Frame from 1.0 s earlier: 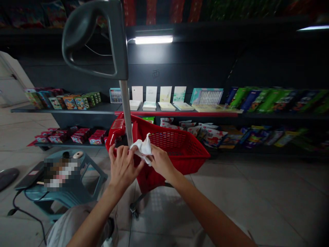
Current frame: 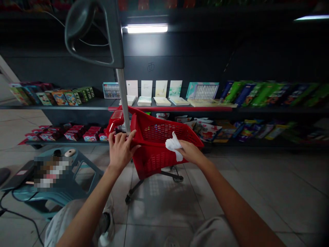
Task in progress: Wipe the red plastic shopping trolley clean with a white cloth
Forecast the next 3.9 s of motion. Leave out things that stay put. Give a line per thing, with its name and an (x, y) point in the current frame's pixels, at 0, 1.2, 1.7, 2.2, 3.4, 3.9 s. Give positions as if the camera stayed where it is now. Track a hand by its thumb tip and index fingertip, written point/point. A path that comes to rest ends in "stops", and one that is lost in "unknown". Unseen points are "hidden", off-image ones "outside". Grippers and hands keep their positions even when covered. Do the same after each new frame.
white cloth: (174, 145) (152, 143) (189, 145) (156, 143) (137, 140) (137, 140)
left hand: (138, 145)/(135, 131) (137, 146)/(136, 132) (137, 148)/(137, 131) (135, 148)/(136, 133) outside (27, 188)/(28, 181)
right hand: (175, 148)/(172, 144) (155, 146)/(154, 144) (192, 146)/(188, 140) (158, 145)/(156, 143) (136, 143)/(137, 139) (135, 143)/(137, 139)

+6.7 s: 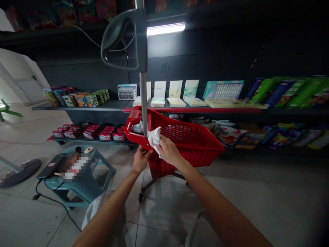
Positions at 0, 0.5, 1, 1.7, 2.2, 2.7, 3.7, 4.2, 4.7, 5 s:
left hand: (153, 150)/(149, 145) (151, 161)/(146, 151) outside (58, 178)/(58, 172) (60, 177)/(63, 172) (60, 177)/(63, 170) (61, 177)/(63, 170) (43, 211)/(50, 198) (90, 223)/(79, 219) (151, 189)/(151, 173)

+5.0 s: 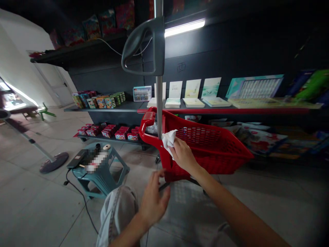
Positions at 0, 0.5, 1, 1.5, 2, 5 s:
red plastic shopping trolley: (193, 145) (190, 144) (188, 145) (186, 146) (189, 145) (160, 148)
white cloth: (169, 141) (172, 140) (207, 149) (241, 154) (199, 147) (167, 167)
left hand: (165, 189)/(164, 172) (167, 152)/(163, 149) (166, 152)/(163, 150) (165, 154)/(163, 150) (164, 169)/(159, 155) (63, 214)/(65, 212)
right hand: (170, 146)/(168, 138) (174, 145)/(171, 139) (211, 153)/(206, 147) (240, 156)/(237, 150) (203, 153)/(198, 144) (172, 169)/(171, 171)

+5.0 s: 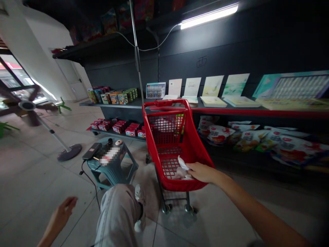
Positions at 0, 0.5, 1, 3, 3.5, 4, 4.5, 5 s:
red plastic shopping trolley: (176, 148) (177, 148) (177, 148) (177, 144) (178, 145) (183, 147) (184, 150) (184, 152)
white cloth: (184, 168) (184, 169) (185, 169) (179, 172) (180, 171) (179, 172) (178, 171) (165, 115)
left hand: (81, 202)/(82, 200) (95, 162)/(96, 158) (97, 161)/(99, 157) (163, 198)/(163, 184) (162, 149)/(154, 137) (165, 146)/(162, 137) (162, 135)/(158, 128) (163, 137)/(158, 129)
right hand: (190, 171)/(188, 173) (189, 171)/(186, 173) (190, 171)/(187, 172) (182, 172)/(180, 176) (183, 172)/(181, 175) (182, 173)/(175, 168) (183, 169)/(177, 166) (168, 120)/(166, 115)

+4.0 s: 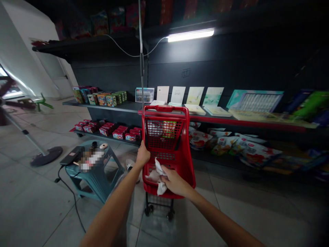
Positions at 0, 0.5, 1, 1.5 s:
white cloth: (160, 176) (159, 175) (150, 121) (154, 150)
left hand: (149, 151)/(146, 142) (147, 140)/(143, 133) stops
right hand: (162, 178)/(156, 172) (164, 174)/(159, 171) (153, 126)/(151, 121) (153, 141)/(155, 142)

